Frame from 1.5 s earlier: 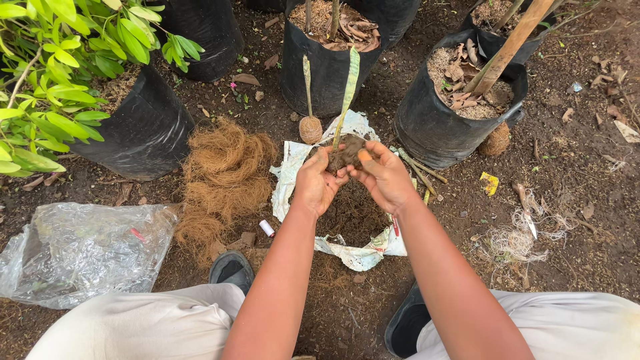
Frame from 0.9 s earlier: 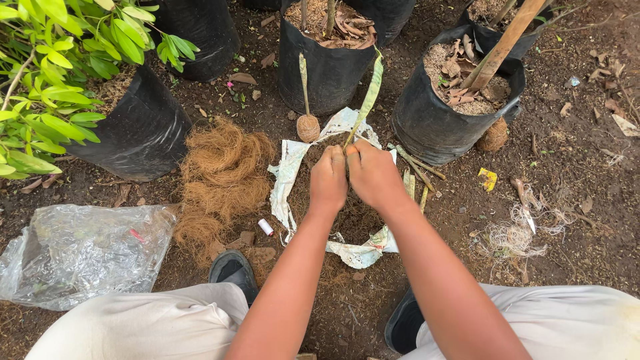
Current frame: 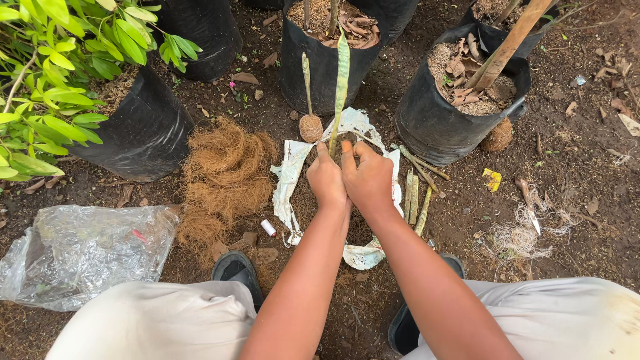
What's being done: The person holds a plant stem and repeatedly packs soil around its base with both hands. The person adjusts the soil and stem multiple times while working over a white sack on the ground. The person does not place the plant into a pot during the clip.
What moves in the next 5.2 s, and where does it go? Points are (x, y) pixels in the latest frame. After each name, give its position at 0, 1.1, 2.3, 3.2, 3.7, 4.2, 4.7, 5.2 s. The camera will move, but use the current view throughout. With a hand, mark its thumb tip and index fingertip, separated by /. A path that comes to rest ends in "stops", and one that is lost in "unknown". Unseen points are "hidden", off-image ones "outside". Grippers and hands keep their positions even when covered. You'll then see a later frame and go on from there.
green striped plant cutting with soil ball: (340, 102) (345, 92) (298, 112) (337, 102) (327, 121) (316, 112) (306, 109) (332, 101)
left hand: (319, 145)/(341, 152) (314, 132)/(332, 144) (342, 150)/(346, 143) (324, 148)/(340, 156) (322, 144)/(348, 169) (316, 146)/(336, 161) (304, 141)/(326, 139) (307, 138)/(327, 155)
right hand: (344, 144)/(353, 162) (342, 128)/(347, 142) (344, 135)/(357, 145) (337, 160)/(350, 177) (342, 178)/(349, 179) (334, 170)/(337, 175) (332, 154)/(335, 168) (333, 170)/(337, 172)

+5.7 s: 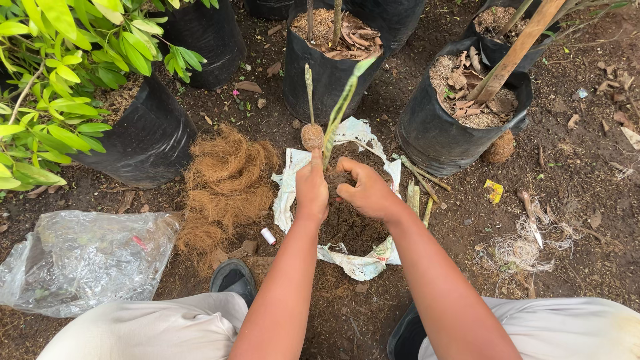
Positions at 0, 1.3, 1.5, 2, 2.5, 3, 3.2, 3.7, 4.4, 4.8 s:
green striped plant cutting with soil ball: (338, 115) (316, 111) (325, 112) (306, 116) (312, 116) (325, 122) (344, 126) (381, 131) (383, 134) (362, 122)
left hand: (315, 150)/(333, 166) (317, 144)/(333, 152) (321, 148)/(337, 160) (327, 149)/(338, 159) (338, 164)/(340, 158) (316, 152)/(331, 176) (319, 157)/(337, 180) (343, 164)/(353, 168) (343, 162)/(356, 174) (335, 160)/(348, 168)
right hand: (340, 189)/(339, 182) (341, 162)/(333, 173) (340, 168)/(341, 186) (357, 143)/(351, 162) (367, 175)/(368, 176) (365, 180)/(362, 169) (356, 167)/(345, 153) (357, 154)/(354, 158) (355, 159)/(356, 171) (338, 173)/(344, 162)

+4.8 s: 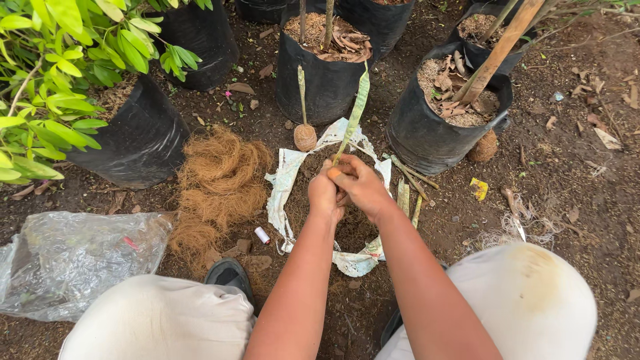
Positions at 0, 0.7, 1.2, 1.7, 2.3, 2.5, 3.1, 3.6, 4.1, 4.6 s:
green striped plant cutting with soil ball: (353, 122) (374, 122) (367, 143) (336, 134) (336, 134) (336, 134) (317, 134) (320, 141) (328, 128) (336, 139)
left hand: (327, 159)/(340, 167) (325, 156)/(334, 155) (364, 171)/(362, 162) (345, 157)/(345, 150) (348, 155)/(347, 148) (344, 155)/(344, 150) (341, 152)/(333, 152) (343, 154)/(337, 152) (340, 152)/(343, 149) (349, 163)/(351, 159)
right hand: (331, 171)/(336, 161) (337, 168)/(334, 167) (349, 187)/(347, 185) (356, 167)/(349, 171) (358, 166)/(351, 170) (355, 164)/(343, 172) (337, 176)/(347, 164) (349, 171)/(351, 169) (360, 155)/(347, 168) (357, 165)/(346, 178)

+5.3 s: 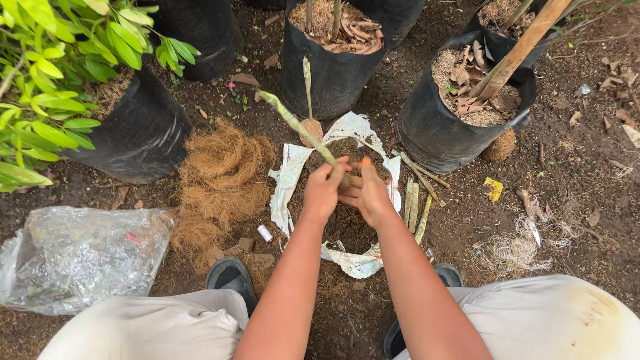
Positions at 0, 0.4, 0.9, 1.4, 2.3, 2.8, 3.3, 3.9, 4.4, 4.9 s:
green striped plant cutting with soil ball: (311, 139) (294, 154) (297, 165) (304, 145) (332, 116) (335, 119) (312, 129) (323, 122) (357, 128) (297, 122)
left hand: (341, 166)/(348, 163) (322, 185)/(322, 182) (310, 191)/(320, 192) (314, 180)/(324, 172) (325, 163)/(340, 156) (317, 156)/(346, 167) (306, 158)/(334, 171) (319, 159)/(341, 176) (334, 159)/(334, 190) (318, 156)/(330, 175)
right hand: (368, 161)/(350, 169) (374, 206)/(379, 202) (342, 196)/(341, 180) (344, 177)/(353, 168) (348, 180)/(352, 170) (342, 187)/(350, 177) (338, 195)/(341, 181) (339, 196)/(345, 186) (349, 205)/(356, 195) (386, 171)/(389, 164)

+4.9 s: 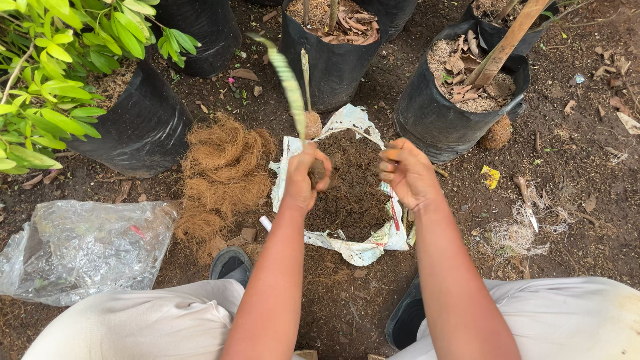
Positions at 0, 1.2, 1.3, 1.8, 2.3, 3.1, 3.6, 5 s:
green striped plant cutting with soil ball: (298, 112) (327, 104) (334, 100) (322, 99) (313, 102) (310, 110) (305, 104) (324, 98)
left hand: (318, 145)/(330, 164) (347, 137)/(360, 154) (351, 138)/(363, 152) (367, 152)/(366, 158) (367, 149)/(371, 148) (346, 141)/(356, 139) (339, 144)/(343, 142) (339, 136)/(347, 148)
right hand: (384, 160)/(387, 153) (348, 167)/(347, 153) (349, 167)/(347, 155) (353, 165)/(348, 151) (362, 157)/(327, 155) (355, 159)/(332, 154) (331, 171)/(332, 181) (340, 171)/(342, 148)

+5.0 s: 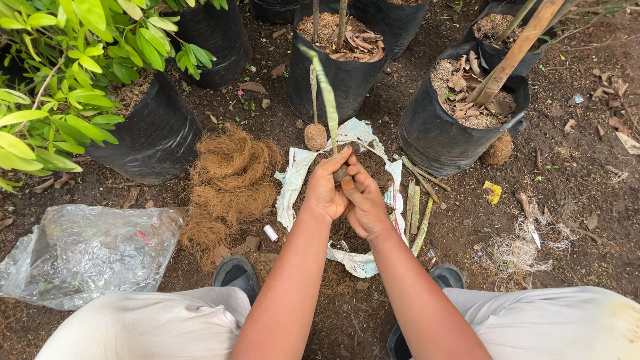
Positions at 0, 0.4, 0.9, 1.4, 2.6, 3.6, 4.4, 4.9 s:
green striped plant cutting with soil ball: (330, 112) (327, 113) (324, 105) (339, 105) (358, 99) (363, 108) (355, 118) (302, 127)
left hand: (344, 148)/(351, 160) (341, 147)/(344, 160) (337, 150)/(351, 150) (318, 138)/(360, 151) (366, 165)/(375, 147) (371, 183)/(369, 163) (368, 199)/(386, 175) (347, 180)/(343, 175)
right hand: (344, 182)/(346, 160) (338, 181)/(340, 158) (361, 166)/(351, 148) (350, 171)/(354, 152) (381, 161)/(367, 148) (361, 166)/(354, 160) (355, 180)/(353, 189) (365, 175)/(355, 186)

